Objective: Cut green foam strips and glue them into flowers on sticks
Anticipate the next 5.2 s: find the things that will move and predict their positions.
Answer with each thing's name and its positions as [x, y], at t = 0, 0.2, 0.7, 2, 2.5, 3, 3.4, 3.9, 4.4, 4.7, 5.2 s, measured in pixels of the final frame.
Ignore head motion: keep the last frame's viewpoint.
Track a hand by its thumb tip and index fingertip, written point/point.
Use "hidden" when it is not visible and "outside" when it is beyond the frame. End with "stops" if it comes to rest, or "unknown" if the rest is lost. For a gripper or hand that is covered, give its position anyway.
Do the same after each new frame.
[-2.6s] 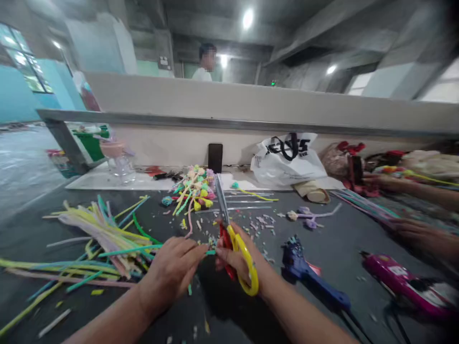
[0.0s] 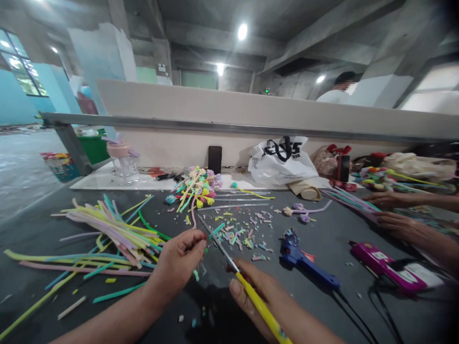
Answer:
red and yellow handled scissors: [242, 280] [242, 280] [242, 281] [268, 283] [260, 287] [251, 292] [250, 294] [253, 296] stops
green foam strip: [209, 237] [210, 237] [210, 238] [218, 254] [216, 247] [215, 247] [215, 249] [218, 251] stops
left hand: [206, 243]/[210, 244] [206, 244]/[210, 246] [207, 243]/[210, 248] [213, 256]/[215, 266] [213, 251]/[209, 269] [213, 251]/[207, 272] [213, 252]/[205, 275] [216, 255]/[214, 268] [217, 254]/[215, 273] [215, 254]/[211, 278] [214, 255]/[207, 282]
right hand: [230, 284]/[228, 280] [230, 285]/[229, 283] [230, 287]/[228, 283] [253, 276]/[262, 301] unknown

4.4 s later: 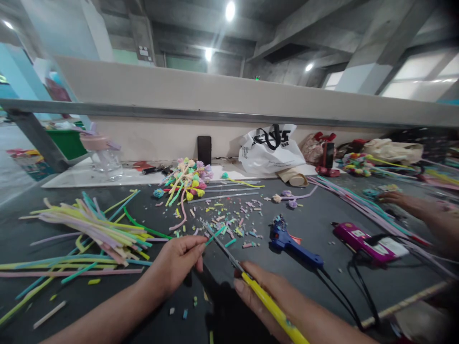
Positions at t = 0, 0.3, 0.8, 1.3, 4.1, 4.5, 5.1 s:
red and yellow handled scissors: [246, 278] [246, 279] [246, 280] [251, 275] [258, 274] [247, 281] [244, 279]
left hand: [207, 245]/[207, 263] [205, 245]/[202, 268] [204, 246]/[198, 272] [206, 247]/[205, 264] [206, 240]/[204, 249] [208, 243]/[202, 257] [208, 243]/[202, 257]
right hand: [236, 281]/[242, 294] [235, 284]/[241, 294] [235, 285]/[239, 295] [241, 282]/[247, 294] [246, 280]/[243, 280] [237, 285]/[240, 292] [239, 291]/[235, 289]

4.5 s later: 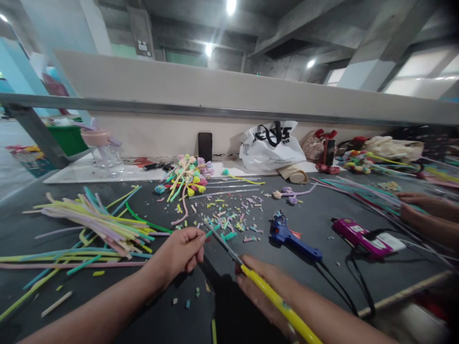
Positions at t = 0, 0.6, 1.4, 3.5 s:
red and yellow handled scissors: [248, 272] [245, 271] [244, 273] [254, 265]
right hand: [238, 276]/[241, 283] [241, 282]/[236, 281] [236, 282]/[237, 282] [243, 271]/[244, 274]

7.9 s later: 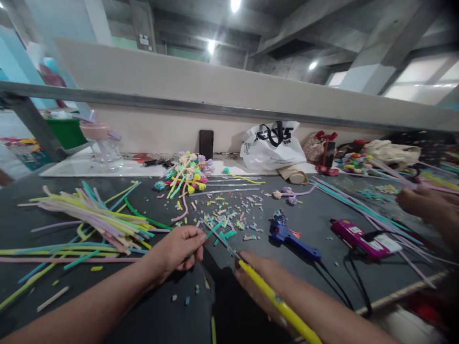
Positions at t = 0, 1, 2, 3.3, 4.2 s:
red and yellow handled scissors: [246, 268] [245, 264] [243, 264] [248, 259] hidden
left hand: [211, 234]/[205, 250] [208, 231]/[203, 242] [207, 233]/[201, 251] [210, 232]/[206, 242] [205, 226]/[201, 240]

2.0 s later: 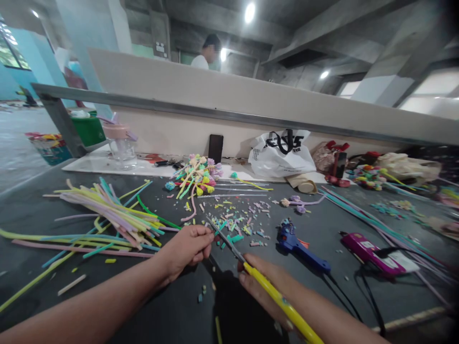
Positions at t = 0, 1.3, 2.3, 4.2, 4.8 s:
red and yellow handled scissors: [250, 269] [256, 264] hidden hidden [262, 261]
left hand: [216, 235]/[210, 252] [219, 234]/[215, 244] [214, 228]/[210, 242] stops

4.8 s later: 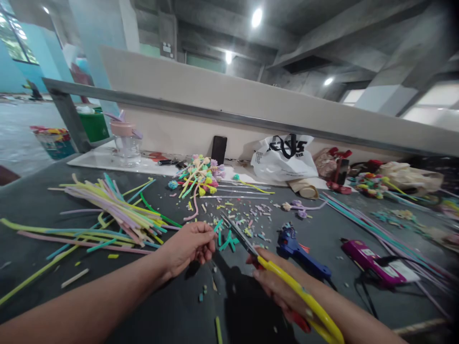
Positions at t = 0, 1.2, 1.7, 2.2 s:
red and yellow handled scissors: [264, 264] [249, 274] [251, 273] [262, 264]
right hand: [253, 272]/[247, 265] [245, 279]/[241, 277] [248, 280]/[246, 279] [253, 269]/[246, 272]

